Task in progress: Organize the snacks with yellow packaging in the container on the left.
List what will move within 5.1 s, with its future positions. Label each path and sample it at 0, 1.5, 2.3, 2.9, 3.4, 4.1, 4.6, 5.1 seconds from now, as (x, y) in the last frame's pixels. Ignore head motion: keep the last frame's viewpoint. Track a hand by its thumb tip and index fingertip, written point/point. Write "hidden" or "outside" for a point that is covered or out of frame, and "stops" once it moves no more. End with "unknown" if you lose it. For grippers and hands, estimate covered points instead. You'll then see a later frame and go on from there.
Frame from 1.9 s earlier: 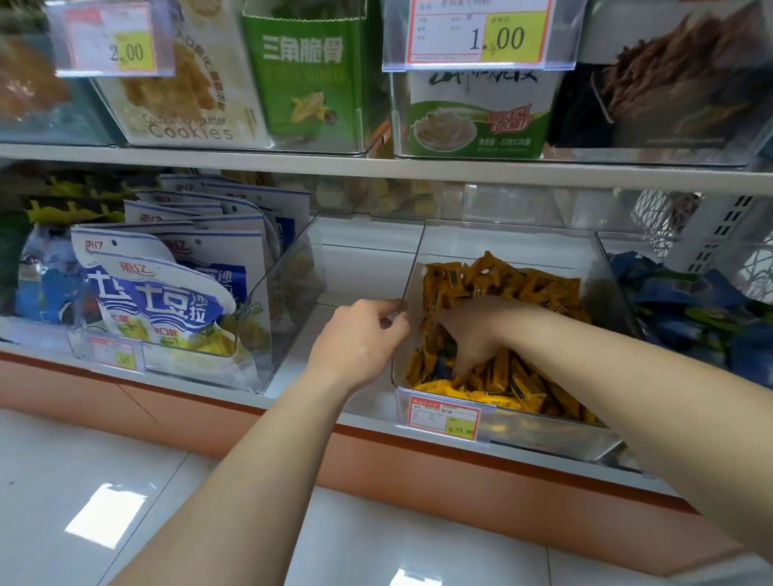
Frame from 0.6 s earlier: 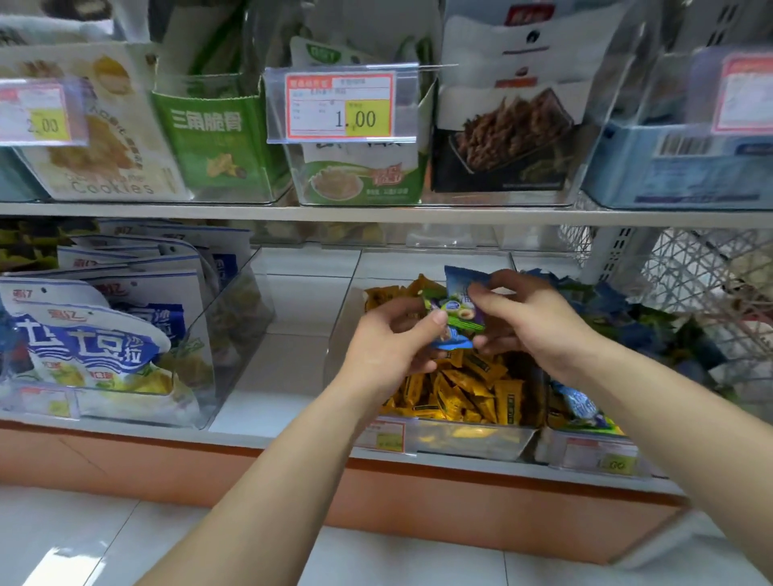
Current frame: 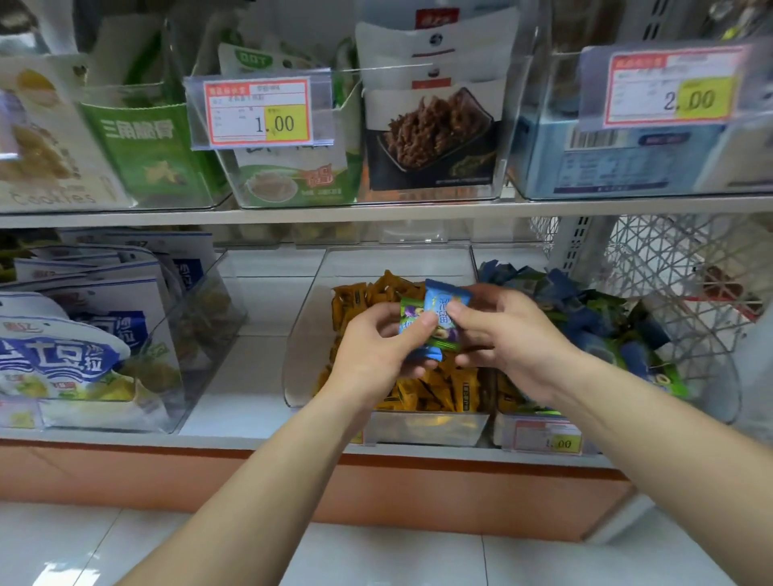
bunch of yellow snack packets: (408, 369) (395, 335) (400, 353) (386, 335) (397, 341) (403, 346) (402, 346) (382, 334)
left hand: (434, 312)/(420, 311) (396, 370)/(375, 348) (398, 312)/(401, 323) (353, 275)/(383, 297) (388, 305)/(389, 302) (380, 307)/(368, 327) (406, 324)/(380, 315) (364, 275)/(387, 294)
right hand: (444, 304)/(446, 295) (388, 370)/(399, 326) (394, 356)/(387, 334) (380, 282)/(374, 305) (398, 288)/(391, 290) (385, 354)/(394, 300) (412, 351)/(387, 295) (391, 329)/(377, 318)

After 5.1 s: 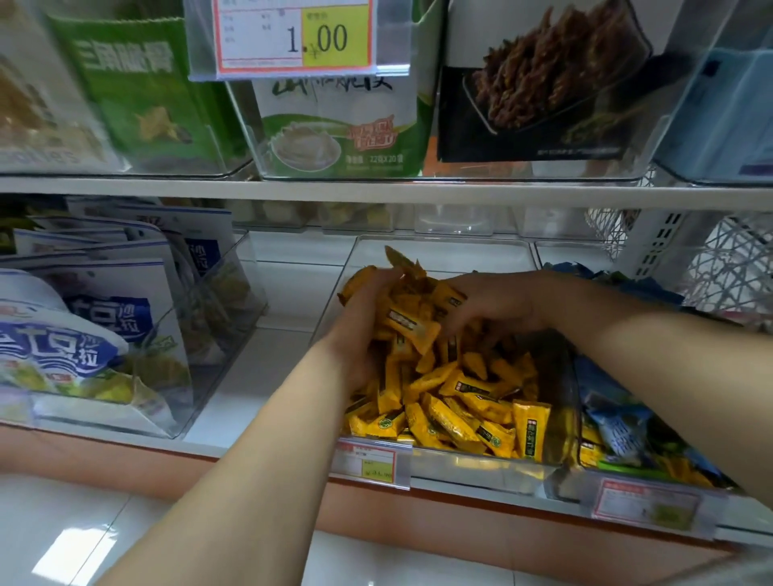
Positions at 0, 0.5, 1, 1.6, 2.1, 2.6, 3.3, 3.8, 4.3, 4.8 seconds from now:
bunch of yellow snack packets: (423, 344) (431, 350) (442, 358) (449, 354) (453, 361) (442, 363) (444, 358) (446, 376) stops
blue and green snack packet: hidden hidden hidden hidden hidden (420, 335) (420, 335) (438, 356) (496, 310) (569, 332)
left hand: (406, 273)/(431, 296) (398, 291)/(419, 306) (404, 382)/(407, 363) (437, 344)/(401, 361) (429, 328)/(413, 339) (407, 306)/(424, 324) (418, 303)/(417, 285) (418, 313)/(416, 304) (402, 314)/(404, 308) (446, 372)/(443, 355)
right hand: (435, 341)/(417, 324) (457, 299)/(438, 295) (467, 345)/(479, 341) (433, 346)/(453, 329) (426, 338)/(440, 351) (415, 300)/(423, 325) (443, 263)/(427, 296) (456, 313)/(445, 284) (473, 328)/(483, 290) (536, 336)/(546, 311)

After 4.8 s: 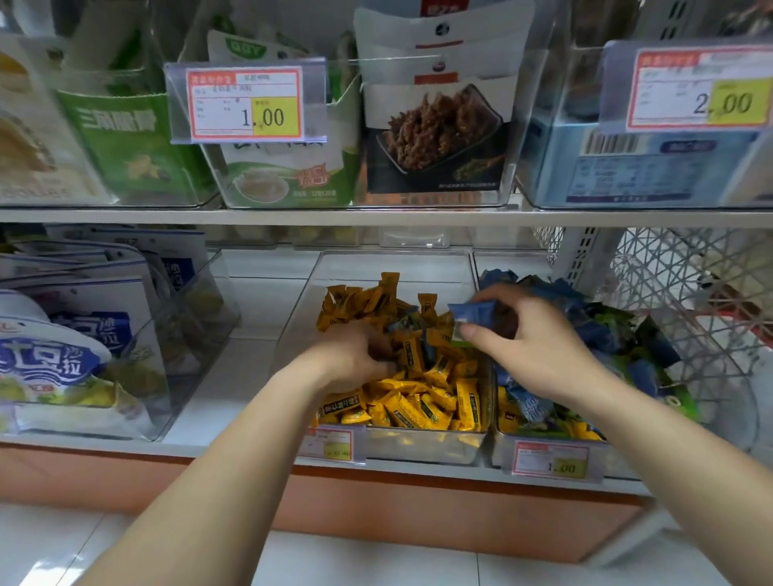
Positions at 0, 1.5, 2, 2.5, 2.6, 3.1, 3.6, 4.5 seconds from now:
blue and green snack packet: (473, 320) (527, 329) hidden hidden hidden hidden hidden hidden
blue and green snack packet: hidden hidden (430, 309) (530, 291) hidden hidden hidden hidden
left hand: (397, 365)/(396, 351) (444, 346)/(435, 315) (426, 301)/(426, 288) (416, 315)/(415, 304) (419, 329)/(413, 314) (457, 288)/(456, 286) (430, 303)/(419, 294) (463, 327)/(468, 312)
right hand: (459, 327)/(466, 307) (533, 300)/(535, 277) (483, 294)/(480, 251) (522, 287)/(514, 274) (522, 304)/(511, 292) (490, 284)/(485, 249) (517, 308)/(507, 297) (480, 310)/(472, 301)

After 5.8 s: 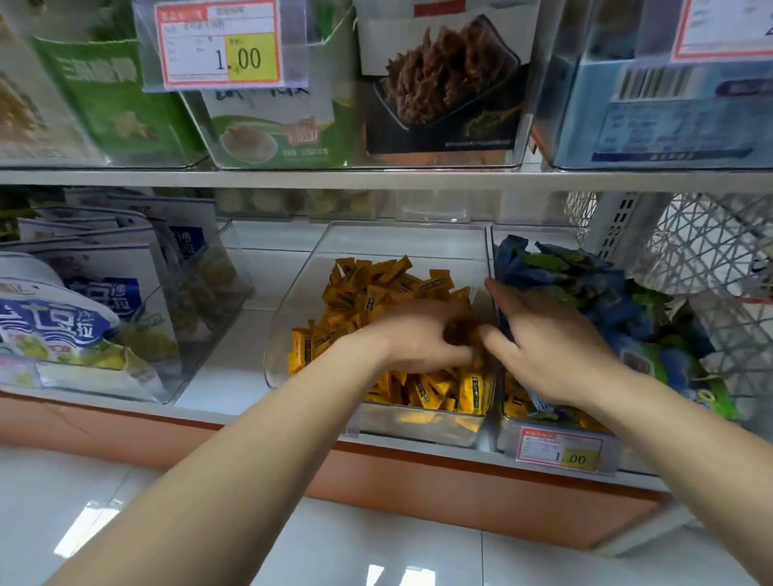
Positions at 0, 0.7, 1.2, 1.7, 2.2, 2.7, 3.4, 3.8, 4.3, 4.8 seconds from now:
bunch of yellow snack packets: (386, 332) (403, 344) (395, 337) (394, 342) (411, 342) (409, 348) (389, 345) (385, 346) (390, 350) (396, 347)
left hand: (481, 355)/(485, 318) (458, 302)/(455, 283) (444, 361)/(431, 339) (412, 341)/(414, 318) (469, 286)/(434, 273) (473, 323)/(448, 300) (410, 311)/(411, 284) (395, 271)/(393, 258) (399, 285)/(358, 275) (422, 287)/(400, 311)

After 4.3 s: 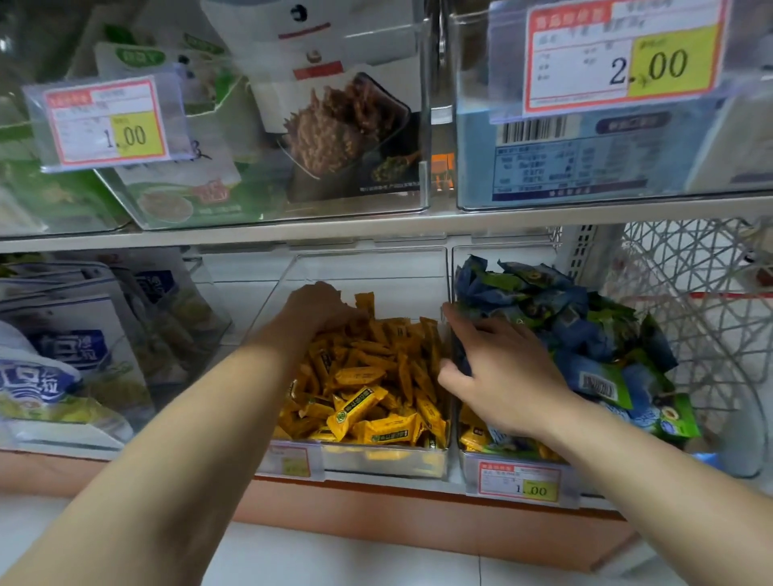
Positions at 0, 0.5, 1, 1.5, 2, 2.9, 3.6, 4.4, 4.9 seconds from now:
bunch of yellow snack packets: (365, 377) (366, 376) (364, 374) (347, 384) (373, 377) (354, 365) (356, 380) (363, 369) (343, 363)
blue and green snack packet: hidden hidden hidden hidden hidden (359, 333) (347, 371) hidden hidden
left hand: (368, 312)/(330, 303) (386, 315)/(371, 337) (375, 265)/(390, 302) (341, 346)/(342, 343) (357, 333)/(333, 333) (296, 286)/(340, 304) (325, 332)/(324, 319) (367, 380)/(365, 351) (346, 396)/(298, 384)
right hand: (439, 357)/(442, 298) (437, 356)/(441, 300) (435, 356)/(441, 299) (356, 363)/(365, 340) (345, 338)/(395, 323) (346, 279)/(354, 316) (328, 364)/(346, 356) (404, 326)/(405, 303) (356, 388)/(396, 355)

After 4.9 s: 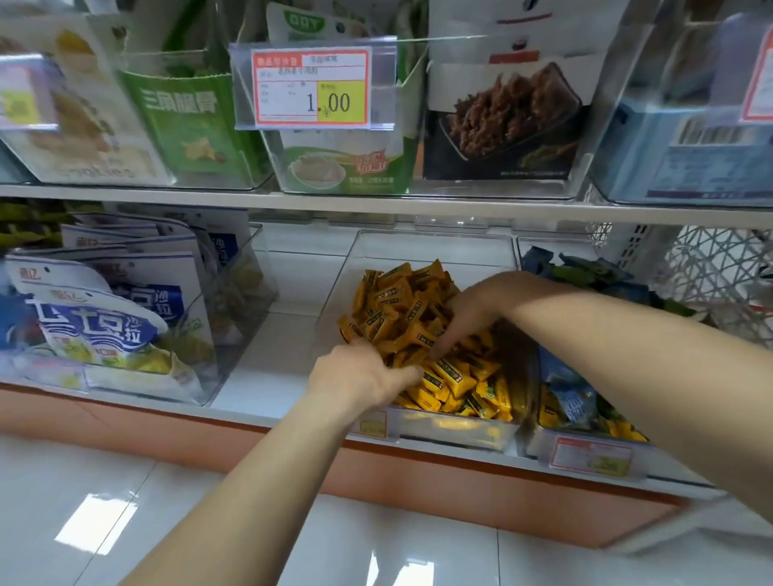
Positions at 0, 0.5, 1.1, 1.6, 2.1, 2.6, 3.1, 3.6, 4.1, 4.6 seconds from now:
bunch of yellow snack packets: (420, 338) (425, 342) (416, 317) (426, 344) (426, 344) (426, 344) (418, 337) (423, 337) (424, 330) (419, 326)
left hand: (420, 369)/(364, 355) (432, 366)/(399, 340) (426, 321)/(386, 277) (406, 367)/(407, 339) (399, 371)/(392, 354) (401, 366)/(376, 357) (439, 391)/(371, 346) (437, 359)/(406, 344) (408, 291)/(420, 307) (382, 269)/(421, 292)
right hand: (427, 363)/(453, 336) (448, 371)/(426, 320) (430, 317)/(420, 275) (413, 348)/(394, 337) (410, 321)/(407, 327) (588, 304)/(581, 301) (420, 366)/(442, 316) (424, 352)/(430, 335) (414, 289)/(418, 312) (425, 274)/(424, 281)

